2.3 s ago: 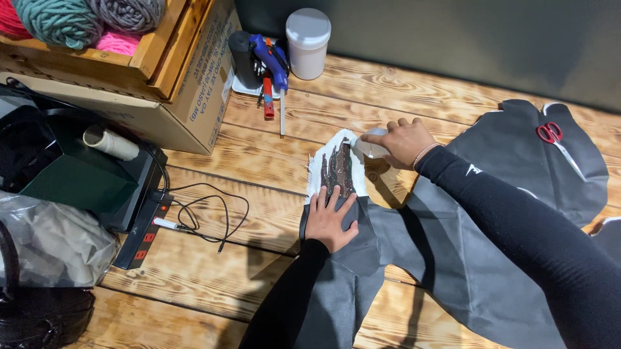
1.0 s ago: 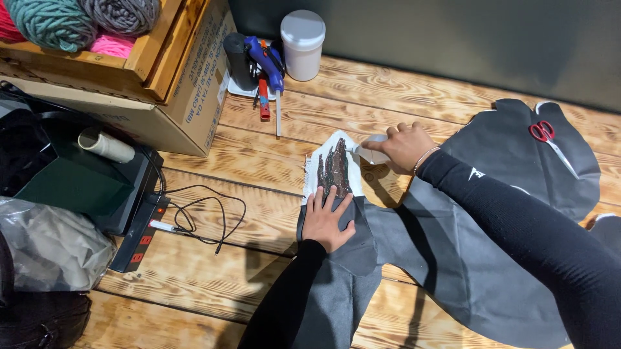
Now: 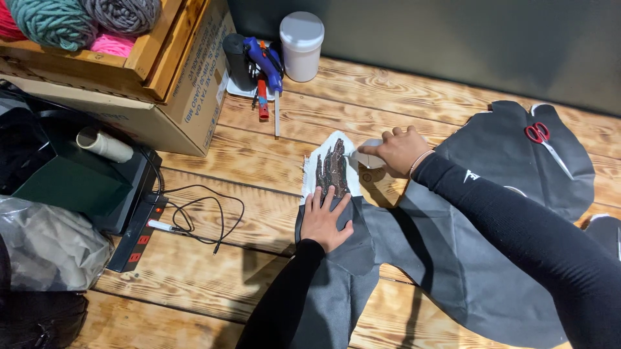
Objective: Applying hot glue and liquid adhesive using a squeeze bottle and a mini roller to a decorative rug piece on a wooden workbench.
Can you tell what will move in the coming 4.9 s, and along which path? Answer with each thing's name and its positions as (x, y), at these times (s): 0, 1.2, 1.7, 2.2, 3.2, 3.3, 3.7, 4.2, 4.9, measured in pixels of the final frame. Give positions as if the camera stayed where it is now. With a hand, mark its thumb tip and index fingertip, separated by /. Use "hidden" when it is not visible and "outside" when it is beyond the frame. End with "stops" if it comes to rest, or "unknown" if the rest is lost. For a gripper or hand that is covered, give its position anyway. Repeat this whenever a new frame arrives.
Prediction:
translucent glue squeeze bottle: (372, 154) (372, 167) (371, 170) (369, 175) (350, 182) (353, 181) (365, 182) (373, 187) (395, 201)
large black backing fabric sheet: (456, 223) (456, 223) (456, 223) (456, 223) (456, 223) (456, 223) (456, 223) (456, 223) (495, 234)
left hand: (350, 222)/(347, 193) (349, 222)/(347, 193) (349, 222)/(347, 193) (349, 223)/(345, 192) (350, 222)/(344, 195) (350, 222)/(344, 194) (350, 222)/(344, 192) (345, 218)/(329, 193) (328, 254)/(327, 236)
right hand: (386, 166)/(358, 147) (387, 178)/(361, 160) (384, 180)/(357, 163) (382, 187)/(355, 168) (365, 196)/(336, 177) (367, 197)/(339, 176) (380, 195)/(351, 174) (386, 201)/(358, 179) (394, 213)/(391, 170)

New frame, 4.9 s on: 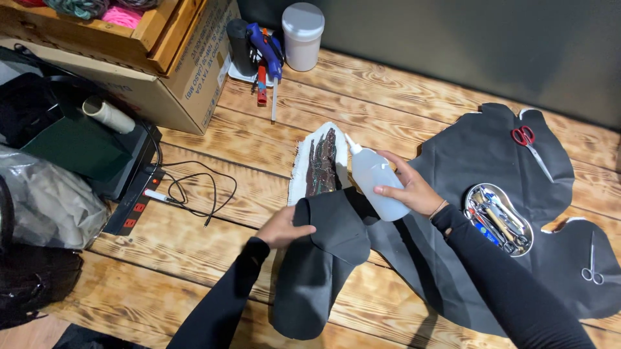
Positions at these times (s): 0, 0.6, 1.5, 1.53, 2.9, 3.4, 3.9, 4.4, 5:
translucent glue squeeze bottle: (378, 182) (404, 172) (353, 205) (353, 205) (343, 168) (341, 169) (347, 170) (362, 169) (357, 172)
large black backing fabric sheet: (451, 194) (457, 223) (428, 233) stops
left hand: (314, 230)/(315, 215) (473, 275)/(456, 264) (363, 241)/(354, 217) (354, 235)/(346, 215) (298, 199)/(295, 200) stops
right hand: (376, 192)/(377, 154) (403, 188)/(402, 137) (344, 225)/(355, 181) (345, 225)/(356, 181) (354, 184)/(334, 154) (353, 183)/(331, 154) (357, 185)/(339, 156) (376, 170)/(355, 155) (373, 171)/(348, 155)

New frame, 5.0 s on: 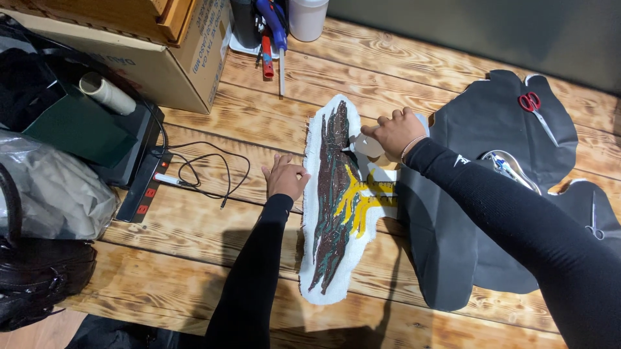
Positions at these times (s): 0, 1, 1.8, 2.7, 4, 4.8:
translucent glue squeeze bottle: (372, 144) (352, 143) (378, 143) (380, 148) (357, 166) (358, 188)
right hand: (389, 143)/(362, 128) (368, 148)/(341, 127) (394, 140)/(367, 127) (394, 147)/(371, 134) (370, 161)/(342, 149) (367, 184)/(341, 174)

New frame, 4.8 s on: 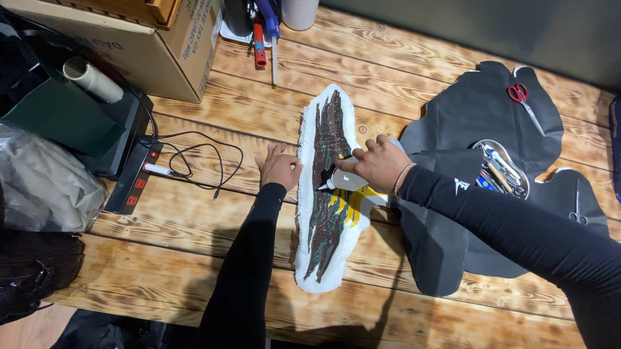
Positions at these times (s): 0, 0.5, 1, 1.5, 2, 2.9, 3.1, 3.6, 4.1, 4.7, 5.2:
translucent glue squeeze bottle: (353, 176) (352, 190) (345, 200) (345, 218) (345, 232) (348, 213) (354, 210) (349, 226) (345, 244) (343, 260) (339, 270)
left hand: (300, 167)/(299, 165) (303, 167)/(298, 170) (303, 215)/(299, 219) (298, 217)/(292, 213) stops
right hand: (362, 172)/(336, 162) (368, 191)/(336, 177) (359, 198)/(330, 187) (359, 216)/(329, 204) (360, 231)/(328, 217) (365, 220)/(336, 198) (368, 212)/(342, 194) (366, 232)/(336, 212) (357, 238)/(330, 227) (353, 253)/(328, 245) (349, 263)/(325, 255)

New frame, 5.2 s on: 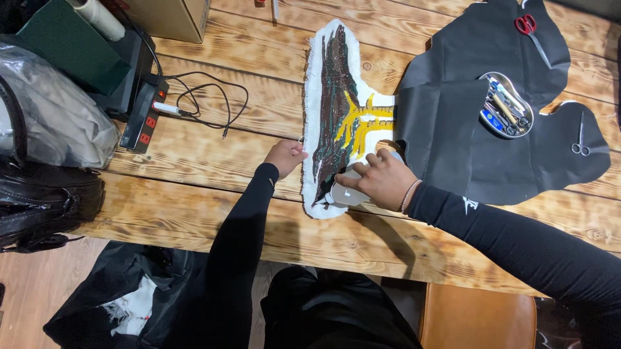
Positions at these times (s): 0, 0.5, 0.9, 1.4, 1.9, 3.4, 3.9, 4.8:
translucent glue squeeze bottle: (352, 190) (362, 178) (370, 172) (365, 182) (366, 189) (394, 148) (397, 129) (396, 84)
left hand: (307, 156)/(302, 154) (306, 156)/(302, 155) (307, 155)/(302, 157) (309, 151)/(304, 155) (302, 165)/(294, 169) (299, 151)/(294, 153) (285, 154)/(289, 147) (293, 139)/(296, 125)
right hand: (362, 183)/(338, 177) (373, 173)/(349, 166) (383, 166)/(357, 159) (374, 177)/(352, 170) (376, 183)/(353, 177) (410, 155)/(383, 133) (416, 136)/(387, 113) (412, 83)/(386, 66)

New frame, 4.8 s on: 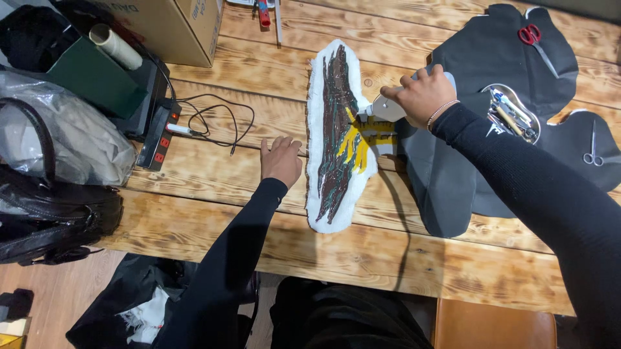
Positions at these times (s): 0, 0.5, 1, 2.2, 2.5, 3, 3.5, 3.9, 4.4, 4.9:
translucent glue squeeze bottle: (393, 105) (394, 92) (400, 108) (390, 108) (384, 118) (390, 133) (386, 147) (383, 158) (385, 169) (385, 184)
left hand: (296, 160)/(299, 146) (313, 149)/(319, 136) (393, 163)/(396, 120) (386, 161)/(384, 117) (383, 172)/(378, 128) (384, 185)/(384, 143) (383, 198)/(379, 158) (383, 209)/(377, 169) (385, 222)/(380, 181) (383, 238)/(377, 194)
right hand: (409, 103)/(383, 88) (412, 88)/(386, 75) (418, 109)/(390, 93) (408, 109)/(381, 92) (402, 122)/(375, 101) (405, 132)/(379, 116) (402, 152)/(375, 133) (400, 161)/(373, 143) (404, 176)/(376, 156) (401, 190)/(372, 168)

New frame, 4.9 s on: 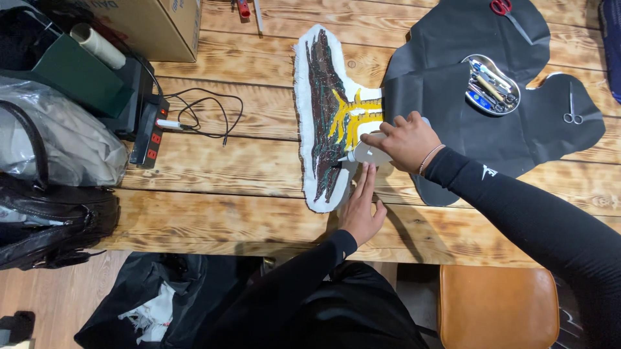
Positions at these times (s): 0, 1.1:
translucent glue squeeze bottle: (376, 152) (366, 132)
left hand: (378, 205)/(369, 163) (378, 185)/(359, 145)
right hand: (392, 157)/(363, 138) (376, 138)/(352, 116)

